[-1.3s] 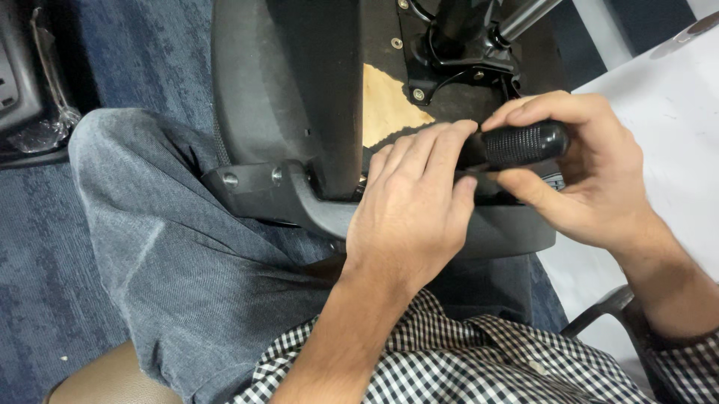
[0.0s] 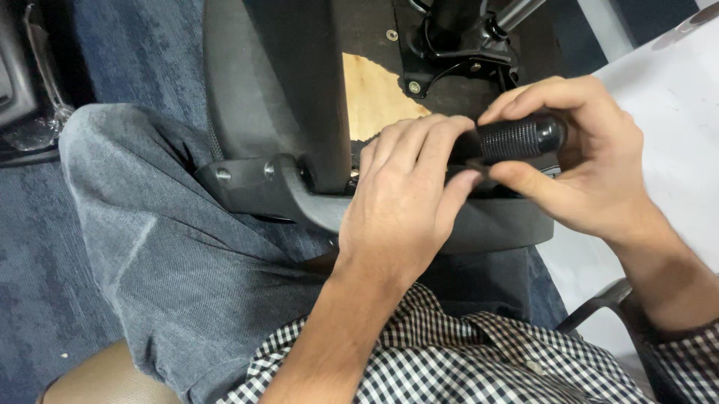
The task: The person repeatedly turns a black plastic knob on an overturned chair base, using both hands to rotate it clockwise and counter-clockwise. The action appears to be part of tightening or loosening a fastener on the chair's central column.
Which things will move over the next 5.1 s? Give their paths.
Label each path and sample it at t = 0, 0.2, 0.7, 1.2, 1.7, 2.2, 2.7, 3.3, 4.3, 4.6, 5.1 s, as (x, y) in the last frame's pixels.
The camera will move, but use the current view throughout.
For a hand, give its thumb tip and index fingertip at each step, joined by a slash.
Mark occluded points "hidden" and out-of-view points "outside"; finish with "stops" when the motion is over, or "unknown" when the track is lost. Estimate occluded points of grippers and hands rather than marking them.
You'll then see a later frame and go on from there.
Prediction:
screwdriver with black ribbed handle: (503, 140) (501, 149) (501, 154) (503, 148) (504, 145) (502, 146) (504, 151) (501, 159) (499, 161) (503, 161) (502, 151)
right hand: (494, 170)/(518, 106) (490, 181)/(508, 117) (494, 186)/(514, 124) (500, 183)/(517, 120) (495, 176)/(514, 119) (494, 175)/(515, 122) (490, 182)/(518, 120) (479, 195)/(502, 123) (493, 190)/(515, 128) (486, 191)/(513, 121) (488, 180)/(518, 117)

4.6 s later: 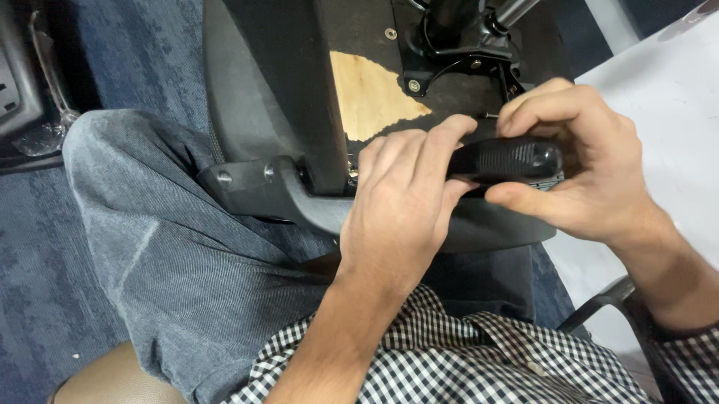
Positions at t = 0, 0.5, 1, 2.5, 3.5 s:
left hand: (470, 184)/(465, 125) (478, 171)/(469, 107) (474, 173)/(470, 118) (478, 188)/(469, 126) (478, 179)/(470, 130)

